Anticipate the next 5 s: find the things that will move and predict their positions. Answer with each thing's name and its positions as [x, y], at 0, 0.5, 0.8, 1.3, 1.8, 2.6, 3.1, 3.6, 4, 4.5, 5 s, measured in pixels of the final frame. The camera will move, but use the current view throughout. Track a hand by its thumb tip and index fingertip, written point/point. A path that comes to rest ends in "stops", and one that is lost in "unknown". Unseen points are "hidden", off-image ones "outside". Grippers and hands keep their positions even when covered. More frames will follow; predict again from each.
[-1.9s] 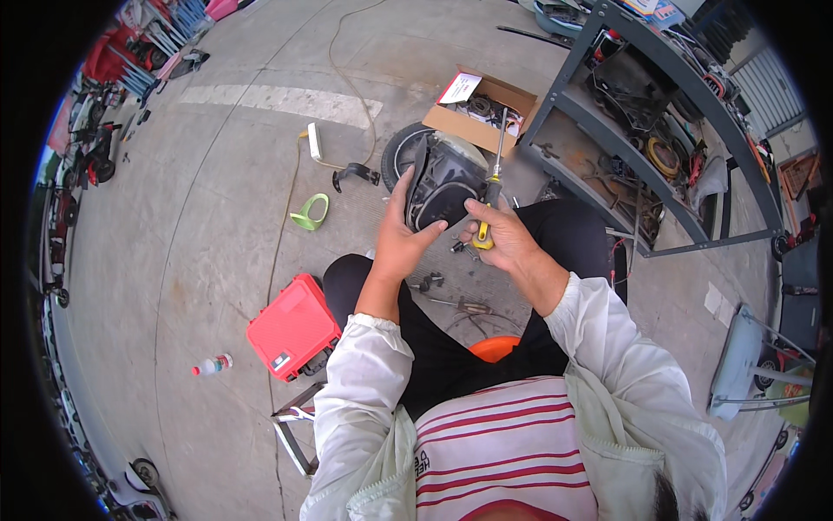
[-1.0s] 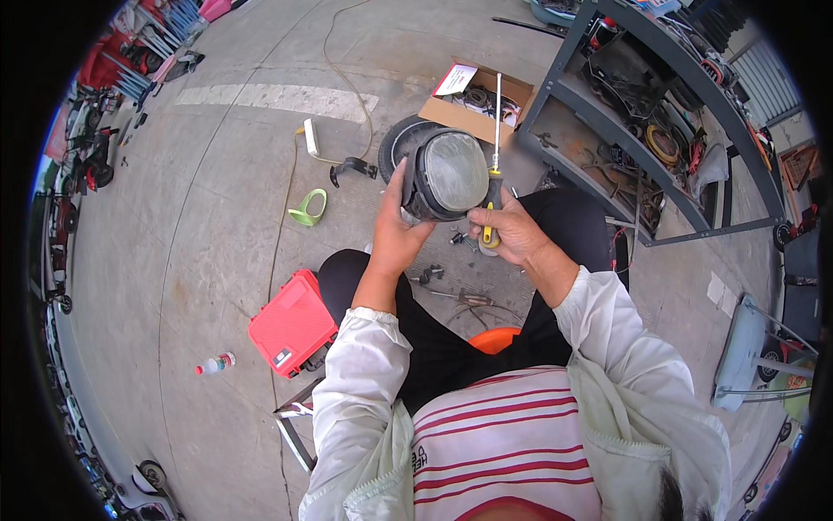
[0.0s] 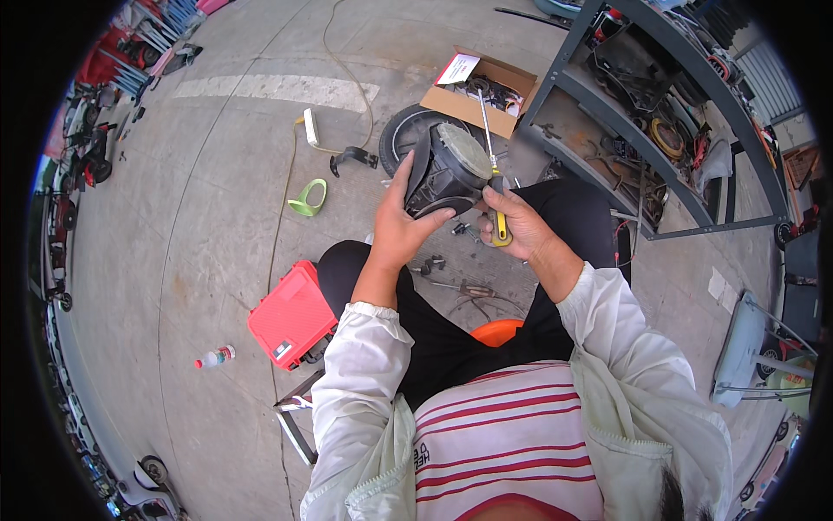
black headlight assembly with cloudy lens: [449, 169] [459, 171] [461, 170] [452, 167] [451, 174] [445, 191] [445, 198] [442, 199] [438, 200] [441, 195] [460, 188]
long screwdriver with yellow and gray handle: [495, 168] [498, 164] [502, 156] [499, 164] [494, 174] [490, 189] [495, 183] [495, 181] [494, 176] [495, 173] [502, 179]
left hand: [455, 217]/[413, 153] [455, 227]/[426, 158] [453, 223]/[426, 159] [455, 217]/[416, 150] [452, 217]/[417, 158] [438, 197]/[421, 172] [431, 195]/[426, 183] [418, 190]/[425, 187] [392, 179]/[419, 185] [407, 190]/[417, 183] [453, 236]/[438, 175]
right hand: [485, 192]/[479, 187] [500, 198]/[482, 193] [501, 200]/[480, 191] [493, 192]/[484, 188] [489, 194]/[478, 197] [490, 184]/[474, 201] [490, 189]/[478, 197] [488, 188]/[478, 197] [486, 191]/[474, 194] [490, 180]/[474, 192] [511, 172]/[487, 192]

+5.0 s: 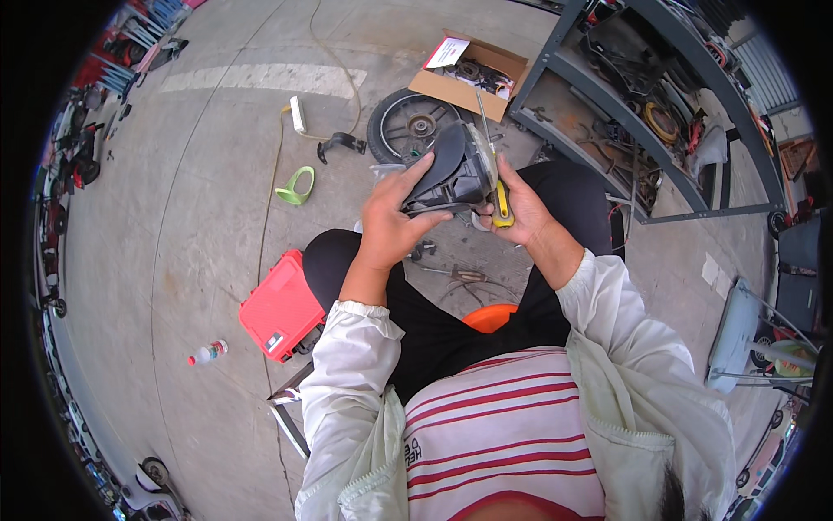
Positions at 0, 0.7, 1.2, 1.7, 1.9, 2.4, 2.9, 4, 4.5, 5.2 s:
black headlight assembly with cloudy lens: [450, 169] [432, 175] [423, 182] [424, 181] [423, 178] [424, 175] [421, 191] [428, 206] [446, 223] [458, 226]
long screwdriver with yellow and gray handle: [493, 160] [480, 122] [473, 143] [472, 142] [472, 140] [478, 138] [473, 149] [464, 148] [496, 169] [491, 185]
left hand: [444, 218]/[427, 156] [381, 167]/[415, 165] [397, 190]/[418, 181] [402, 184]/[418, 174] [401, 181]/[420, 172] [384, 182]/[351, 138] [424, 224]/[383, 146] [378, 194]/[400, 169] [401, 176]/[423, 182] [472, 252]/[426, 183]
right hand: [503, 153]/[479, 173] [468, 140]/[459, 150] [438, 190]/[454, 159] [441, 188]/[453, 160] [438, 185]/[452, 158] [446, 201]/[470, 141] [445, 221]/[458, 168] [451, 215]/[462, 176] [475, 214]/[470, 190] [477, 231]/[477, 217]

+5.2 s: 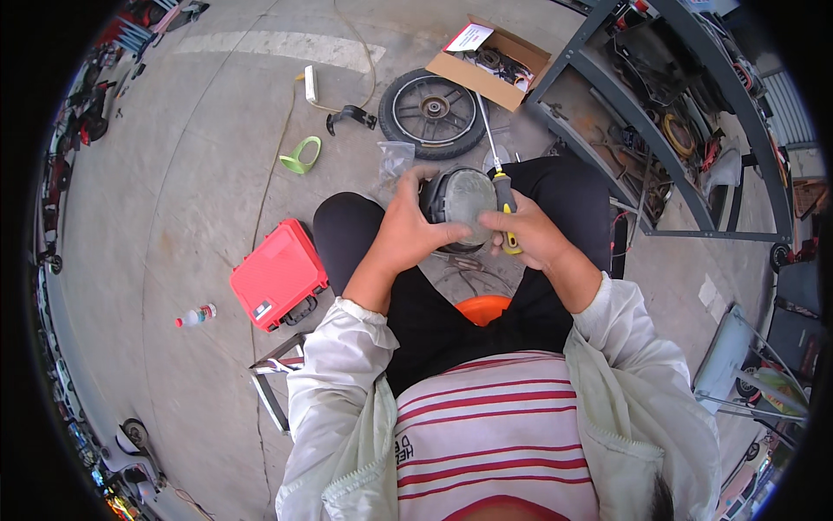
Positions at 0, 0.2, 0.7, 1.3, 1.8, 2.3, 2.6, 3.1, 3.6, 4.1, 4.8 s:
black headlight assembly with cloudy lens: [459, 208] [469, 213] [471, 234] [429, 195] [429, 189] [447, 184] [457, 175] [460, 177] [474, 187] [473, 193] [476, 185]
long screwdriver with yellow and gray handle: [498, 171] [503, 180] [509, 202] [503, 172] [475, 178] [499, 161] [509, 162] [507, 181] [528, 176] [528, 175] [540, 173]
left hand: [472, 237]/[432, 162] [472, 270]/[445, 169] [477, 271]/[454, 192] [365, 168]/[418, 164] [376, 166]/[417, 160] [391, 156]/[429, 161] [385, 163]/[426, 166] [463, 202]/[417, 156] [478, 230]/[446, 164] stops
right hand: [479, 216]/[481, 202] [501, 201]/[491, 208] [503, 235]/[490, 230] [484, 217]/[476, 203] [445, 231]/[478, 190] [466, 190]/[473, 194] [485, 172]/[482, 185] [479, 210]/[479, 200] [516, 198]/[504, 182] [495, 216]/[501, 174] [499, 229]/[509, 161]

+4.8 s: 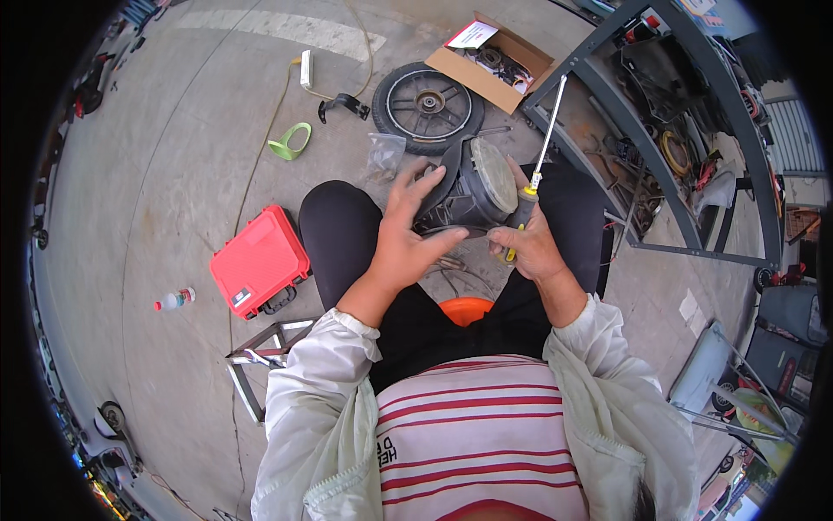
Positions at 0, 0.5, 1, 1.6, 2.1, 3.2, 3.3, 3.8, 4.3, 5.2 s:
black headlight assembly with cloudy lens: [469, 188] [458, 179] [451, 194] [465, 262] [460, 300] [459, 312] [459, 313] [453, 307] [455, 315] [460, 290]
long screwdriver with yellow and gray handle: [535, 181] [519, 175] [519, 169] [496, 207] [479, 253] [470, 265] [469, 268] [474, 258] [478, 279] [505, 257]
left hand: [461, 235]/[436, 167] [450, 215]/[421, 163] [432, 204]/[403, 145] [426, 291]/[459, 234] [420, 322]/[463, 271] [426, 333]/[458, 311] [427, 336]/[458, 315] [424, 333]/[446, 282] [443, 360]/[461, 277] [451, 269]/[444, 255]
right hand: [488, 235]/[503, 166] [471, 221]/[490, 181] [467, 221]/[488, 184] [477, 274]/[486, 225] [469, 317]/[483, 266] [467, 325]/[474, 290] [467, 324]/[472, 285] [468, 321]/[473, 282] [475, 342]/[485, 277] [474, 299]/[489, 287]

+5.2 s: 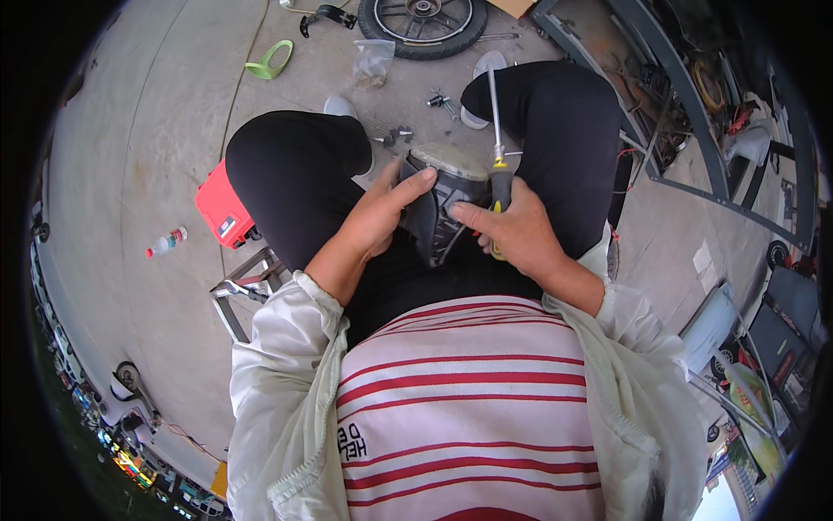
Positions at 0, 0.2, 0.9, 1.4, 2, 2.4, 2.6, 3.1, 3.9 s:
black headlight assembly with cloudy lens: [442, 198] [448, 216] [461, 221] [461, 223] [463, 224] [464, 226] [467, 226] [464, 200] [441, 159]
long screwdriver with yellow and gray handle: [500, 159] [506, 170] [490, 238] [488, 240] [506, 223] [505, 223] [505, 220] [517, 172] [497, 140]
left hand: [429, 170]/[428, 158] [435, 194]/[442, 162] [459, 261]/[473, 173] [460, 246]/[479, 180] [462, 251]/[477, 174] [465, 259]/[479, 180] [468, 265]/[479, 181] [466, 243]/[453, 146] [448, 170]/[388, 101]
right hand: [457, 209]/[480, 197] [512, 203]/[514, 189] [484, 256]/[486, 218] [482, 255]/[487, 223] [487, 239]/[490, 226] [488, 241]/[493, 230] [485, 239]/[488, 229] [479, 195]/[490, 165] [454, 162]/[463, 109]

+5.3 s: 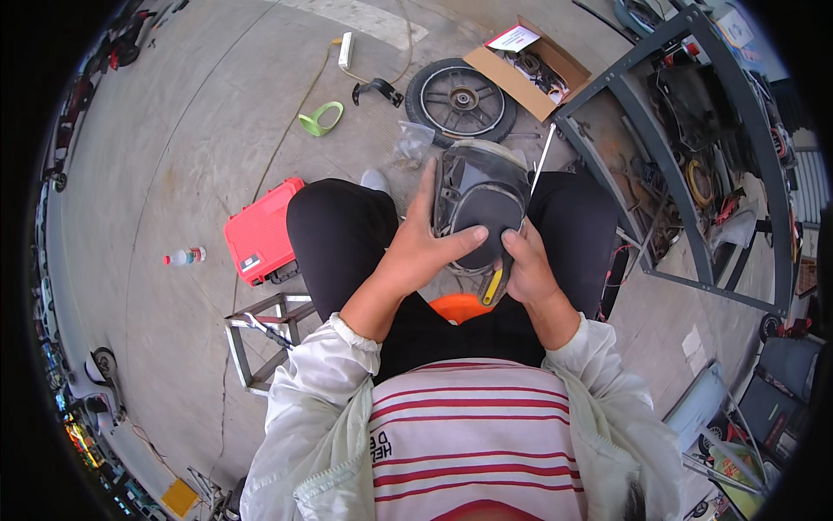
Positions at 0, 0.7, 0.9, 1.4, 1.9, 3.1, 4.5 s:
black headlight assembly with cloudy lens: [479, 204] [459, 169] [390, 113] [304, 93] [290, 133] [488, 200] [493, 240]
long screwdriver with yellow and gray handle: [528, 208] [497, 210] [490, 223] [459, 211] [409, 212] [513, 194] [481, 192]
left hand: [483, 230]/[436, 170] [464, 222]/[402, 141] [416, 153]/[356, 108] [292, 93]/[301, 87] [270, 127]/[274, 145] [499, 224]/[478, 181] [499, 247]/[487, 218]
right hand: [504, 232]/[488, 212] [475, 224]/[470, 204] [474, 218]/[469, 213] [449, 218]/[446, 217] [411, 217]/[414, 215] [496, 205]/[502, 198] [486, 213]/[492, 205]

